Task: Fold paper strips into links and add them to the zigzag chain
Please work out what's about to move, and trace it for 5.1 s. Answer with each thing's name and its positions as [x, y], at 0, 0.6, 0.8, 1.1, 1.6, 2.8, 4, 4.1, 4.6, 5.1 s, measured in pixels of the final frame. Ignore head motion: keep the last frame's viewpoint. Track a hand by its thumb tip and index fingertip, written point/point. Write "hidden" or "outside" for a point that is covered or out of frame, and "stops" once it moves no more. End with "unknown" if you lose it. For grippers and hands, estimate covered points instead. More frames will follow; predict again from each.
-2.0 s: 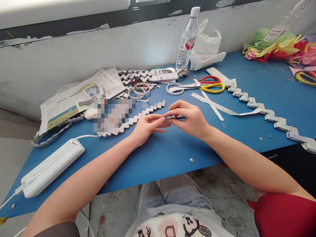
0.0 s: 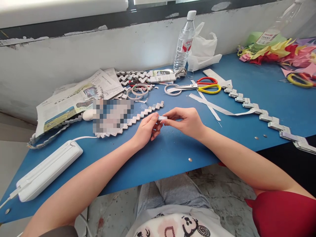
small folded paper link: [162, 118] [163, 122] [165, 111] [173, 99] [169, 105] [168, 109] [171, 112] [171, 112] [183, 120] [187, 124]
zigzag newspaper chain: [129, 122] [129, 122] [129, 122] [127, 123] [122, 136] [144, 144] [143, 148] [143, 148] [124, 144] [124, 145]
left hand: [162, 113]/[160, 124] [165, 117]/[156, 127] [161, 111]/[158, 123] [161, 108]/[158, 103] [156, 105]/[163, 112] [158, 107]/[163, 106] [162, 111]/[160, 112] [162, 111]/[160, 112] [166, 121]/[170, 117] [165, 126]/[179, 123]
right hand: [162, 122]/[163, 119] [162, 126]/[161, 123] [166, 114]/[167, 113] [171, 99]/[174, 100] [167, 108]/[172, 107] [166, 115]/[168, 111] [166, 115]/[165, 115] [166, 115]/[165, 115] [172, 119]/[172, 117] [175, 122]/[173, 121]

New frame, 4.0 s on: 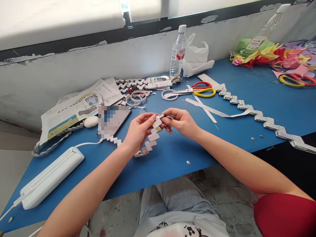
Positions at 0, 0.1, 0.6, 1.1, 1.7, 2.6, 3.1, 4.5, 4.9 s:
small folded paper link: [167, 117] [167, 117] [178, 124] [181, 128] [175, 128] [154, 117] [154, 117] [157, 115] [156, 114]
zigzag newspaper chain: [141, 152] [141, 152] [122, 148] [122, 149] [121, 148] [136, 158] [137, 160] stops
left hand: [158, 117]/[157, 117] [158, 116]/[157, 117] [162, 125]/[165, 121] [161, 130]/[173, 127] [166, 126]/[163, 124] [154, 117]/[152, 118] [156, 117]/[153, 119] [159, 118]/[154, 113] [157, 117]/[150, 113]
right hand: [162, 120]/[162, 120] [162, 120]/[162, 120] [168, 124]/[167, 122] [170, 126]/[168, 126] [168, 124]/[164, 124] [156, 119]/[154, 117] [155, 118]/[156, 117] [158, 116]/[159, 120] [157, 117]/[160, 123]

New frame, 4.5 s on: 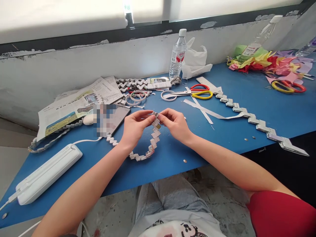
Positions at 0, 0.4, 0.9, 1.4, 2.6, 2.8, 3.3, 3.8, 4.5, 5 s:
left hand: [158, 117]/[153, 113] [156, 116]/[150, 112] [154, 115]/[152, 111] [155, 115]/[154, 112] [158, 118]/[156, 114] [158, 118]/[156, 115] [159, 118]/[158, 116] [157, 121]/[162, 119] [162, 123]/[161, 120] [155, 114]/[152, 118]
right hand: [157, 115]/[158, 120] [156, 116]/[159, 122] [157, 119]/[157, 112] [158, 122]/[158, 118] [158, 118]/[159, 116] [158, 118]/[159, 116] [162, 118]/[162, 116] [164, 120]/[162, 119] [165, 120]/[162, 120] [157, 119]/[156, 118]

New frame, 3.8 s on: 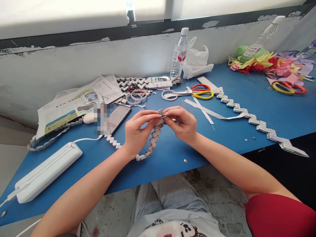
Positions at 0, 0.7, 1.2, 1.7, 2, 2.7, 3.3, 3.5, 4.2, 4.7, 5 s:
small folded paper link: [161, 113] [161, 114] [154, 116] [155, 118] [156, 120] [156, 121] [157, 118] stops
zigzag newspaper chain: [139, 158] [139, 157] [134, 160] [134, 161] [133, 163] [133, 162] [134, 161] [134, 160] [131, 162] stops
left hand: [158, 120]/[163, 118] [163, 123]/[162, 119] [156, 113]/[153, 117] [157, 116]/[153, 120] [159, 119]/[154, 122] [163, 121]/[156, 123] [158, 121]/[158, 120] [158, 120]/[158, 115] [160, 118]/[156, 111] [159, 119]/[156, 112] [162, 121]/[156, 109]
right hand: [165, 119]/[163, 118] [166, 120]/[163, 119] [158, 118]/[157, 117] [156, 120]/[158, 120] [155, 126]/[159, 124] [158, 126]/[159, 126] [157, 123]/[158, 120] [156, 120]/[159, 115] [160, 121]/[158, 117] [161, 120]/[159, 120] [161, 121]/[159, 120]

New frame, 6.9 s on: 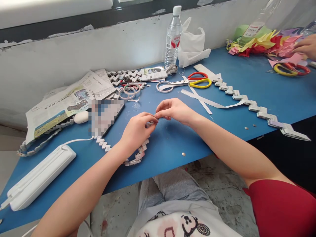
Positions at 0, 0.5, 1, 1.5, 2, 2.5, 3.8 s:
small folded paper link: [154, 116] [152, 111] [151, 118] [151, 120] [150, 123] [149, 111] hidden
zigzag newspaper chain: [130, 163] [127, 161] [125, 167] [123, 167] [121, 171] [120, 162] [94, 156]
left hand: [157, 123]/[159, 123] [153, 110]/[151, 108] [156, 113]/[149, 116] [153, 114]/[148, 116] [154, 115]/[148, 117] [151, 107]/[153, 123] [144, 115]/[141, 102]
right hand: [155, 118]/[157, 114] [153, 119]/[153, 109] [152, 123]/[153, 120] [153, 124]/[153, 122] [152, 127]/[153, 124] [154, 115]/[155, 111] [161, 111]/[160, 111]

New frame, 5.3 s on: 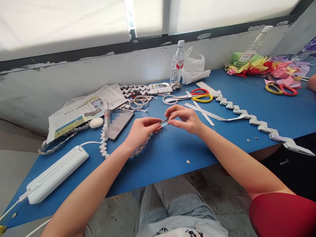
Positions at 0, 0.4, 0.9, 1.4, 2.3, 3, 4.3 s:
zigzag newspaper chain: [134, 153] [136, 152] [135, 152] [135, 153] [109, 155] [129, 155] [110, 157]
narrow folded newspaper strip: [165, 122] [163, 122] [163, 123] [162, 124] [161, 126] [165, 119] [156, 117]
left hand: [163, 125]/[163, 122] [157, 126]/[161, 122] [163, 124]/[161, 123] [163, 126]/[162, 125] [164, 129]/[164, 130] [156, 124]/[153, 131] [165, 123]/[163, 127]
right hand: [168, 122]/[169, 124] [165, 121]/[165, 121] [166, 125]/[166, 123] [165, 128]/[163, 124] [162, 131]/[164, 132] [170, 117]/[172, 119] [158, 133]/[160, 132]

